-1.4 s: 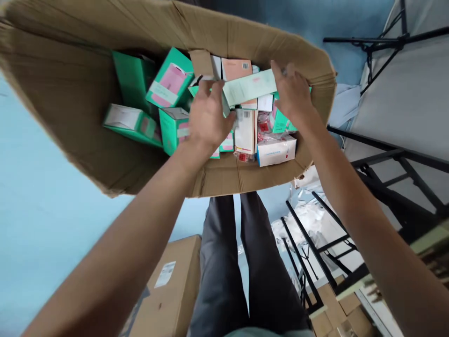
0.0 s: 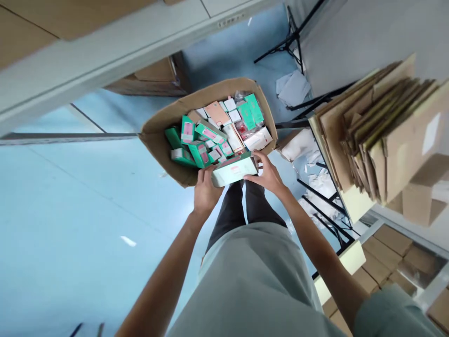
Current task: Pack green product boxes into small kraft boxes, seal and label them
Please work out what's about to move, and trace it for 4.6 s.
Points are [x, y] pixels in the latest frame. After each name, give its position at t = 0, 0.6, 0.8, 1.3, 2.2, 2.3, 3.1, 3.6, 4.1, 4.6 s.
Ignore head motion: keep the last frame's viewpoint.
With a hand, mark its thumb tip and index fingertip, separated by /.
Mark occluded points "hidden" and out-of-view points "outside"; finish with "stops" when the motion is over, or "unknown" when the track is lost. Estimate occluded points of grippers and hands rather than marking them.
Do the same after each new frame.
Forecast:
green product box with pink picture: [234, 170] [300, 228] [337, 245] [359, 270] [377, 294] [379, 298] [382, 296] [383, 300] [380, 301] [381, 303]
left hand: [222, 183]/[216, 166] [281, 229]/[285, 211] [320, 242]/[329, 229] [354, 260]/[361, 256] [373, 283]/[374, 278] [376, 288]/[374, 280] [385, 289]/[373, 279] [383, 288]/[373, 281] [391, 297]/[378, 286] [385, 294]/[377, 284]
right hand: [244, 177]/[250, 153] [310, 245]/[321, 218] [343, 263]/[353, 244] [362, 284]/[366, 279] [387, 311]/[381, 313] [389, 316]/[382, 315] [394, 314]/[385, 306] [398, 327]/[386, 314] [388, 320]/[376, 308] [392, 327]/[380, 315]

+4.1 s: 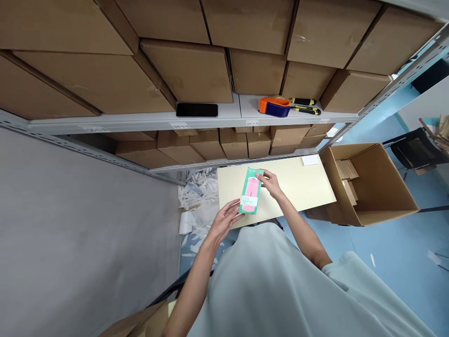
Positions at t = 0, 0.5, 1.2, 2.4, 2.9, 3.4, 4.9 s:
green product box with pink picture: [250, 191] [253, 194] [256, 201] [251, 200] [251, 195] [250, 197] [251, 190]
left hand: [238, 206]/[239, 200] [242, 212]/[240, 208] [249, 218]/[246, 209] [238, 216]/[243, 204] [240, 211]/[239, 204] [234, 211]/[238, 204] [238, 201]/[240, 200]
right hand: [256, 173]/[255, 173] [261, 177]/[259, 173] [263, 186]/[263, 178] [262, 184]/[262, 178] [261, 179]/[264, 176] [260, 180]/[260, 175] [255, 179]/[255, 175]

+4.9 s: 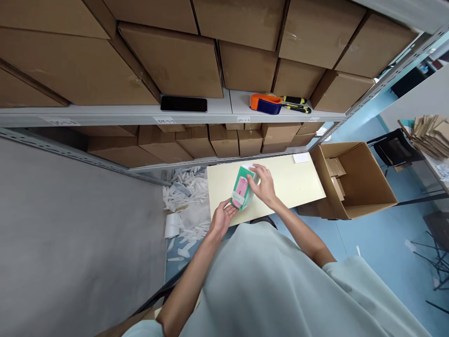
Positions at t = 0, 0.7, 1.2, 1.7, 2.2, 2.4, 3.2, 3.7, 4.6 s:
green product box with pink picture: [243, 188] [239, 201] [243, 200] [246, 185] [240, 189] [240, 188] [220, 182] stops
left hand: [229, 200]/[232, 198] [237, 189]/[232, 187] [238, 193]/[236, 189] [242, 204]/[241, 199] [238, 207]/[230, 197] [231, 207]/[232, 196] [226, 197]/[221, 189] [221, 196]/[216, 190] [207, 256]/[210, 252]
right hand: [248, 177]/[247, 172] [245, 200]/[243, 209] [250, 193]/[248, 196] [254, 165]/[253, 164] [253, 179]/[256, 172] [255, 181]/[259, 176] [220, 174]/[221, 169] [224, 174]/[225, 165] [217, 227]/[213, 214]

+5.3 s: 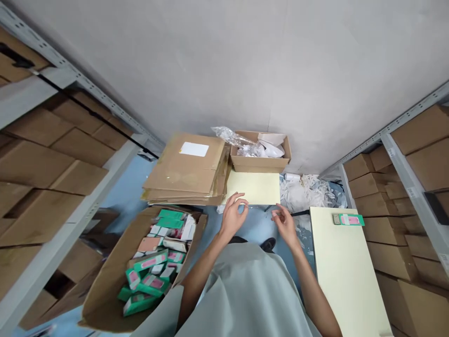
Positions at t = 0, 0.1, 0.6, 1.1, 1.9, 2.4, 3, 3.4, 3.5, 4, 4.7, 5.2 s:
small kraft box with white label: [188, 164] [188, 164] [188, 164] [201, 165] [220, 136] [285, 183] [345, 259] [363, 289] [365, 288] [362, 270] [354, 271] [346, 269]
left hand: [244, 206]/[248, 206] [223, 203]/[228, 205] [161, 191]/[164, 191] [151, 200]/[156, 198] [167, 195]/[172, 194] [205, 184]/[210, 186] [320, 229]/[307, 229] [351, 241]/[346, 234] [351, 238]/[351, 227] [371, 239]/[369, 234] [371, 252]/[364, 245] [370, 260]/[370, 255]
right hand: [273, 213]/[274, 205] [250, 209]/[253, 200] [202, 194]/[211, 186] [181, 197]/[191, 182] [198, 169]/[206, 165] [259, 224]/[265, 221] [364, 321]/[352, 306] outside outside outside/[394, 331] outside/[389, 327] [399, 335]/[389, 327]

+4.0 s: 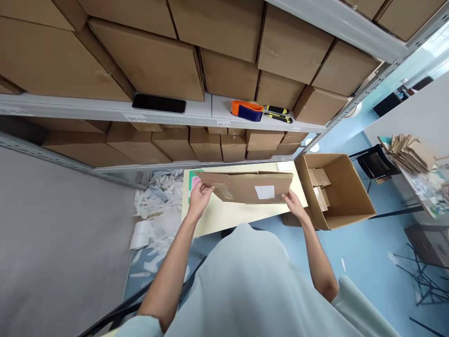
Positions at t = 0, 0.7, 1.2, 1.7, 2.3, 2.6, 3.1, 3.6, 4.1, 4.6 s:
small kraft box with white label: [246, 186] [250, 186] [256, 188] [262, 183] [262, 182] [264, 181] [265, 183] [264, 188] [263, 188] [261, 186]
left hand: [214, 188]/[210, 185] [227, 193]/[223, 193] [234, 199]/[230, 194] [245, 197]/[243, 189] [247, 190]/[235, 180] [252, 188]/[239, 172] [248, 186]/[244, 184] [249, 187]/[246, 186] [251, 188]/[244, 189] [247, 187]/[241, 186]
right hand: [282, 195]/[277, 189] [281, 185]/[276, 189] [278, 184]/[275, 187] [273, 183]/[272, 177] [275, 177]/[272, 182] [275, 177]/[275, 174] [277, 181]/[273, 176] [274, 181]/[273, 179] [272, 182]/[272, 179] [269, 182]/[269, 179]

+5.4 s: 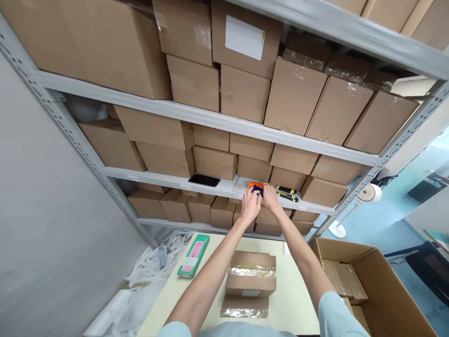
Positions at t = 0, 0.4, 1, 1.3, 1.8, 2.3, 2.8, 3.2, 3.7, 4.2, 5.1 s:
small kraft box with white label: [250, 278] [250, 278] [250, 278] [250, 278] [250, 278] [250, 278] [250, 278] [250, 278] [250, 278] [250, 278] [254, 267]
orange and blue tape dispenser: [257, 189] [258, 187] [258, 236] [263, 255] [260, 274] [257, 290] [253, 295] [261, 285] [263, 262] stops
left hand: [259, 197]/[261, 193] [259, 202]/[262, 199] [252, 252]/[252, 249] [257, 273]/[256, 270] [242, 274]/[244, 266] [250, 275]/[250, 277] [244, 277]/[242, 281] [236, 273]/[235, 276] [228, 263]/[226, 269] [228, 269]/[228, 272] [238, 263]/[239, 265]
right hand: [261, 194]/[262, 186] [263, 197]/[262, 188] [256, 247]/[258, 241] [259, 270]/[260, 261] [255, 288]/[253, 279] [257, 308]/[257, 299] [250, 308]/[253, 305] [260, 294]/[271, 297] [262, 268]/[273, 269] [255, 265]/[269, 267] [257, 267]/[272, 268]

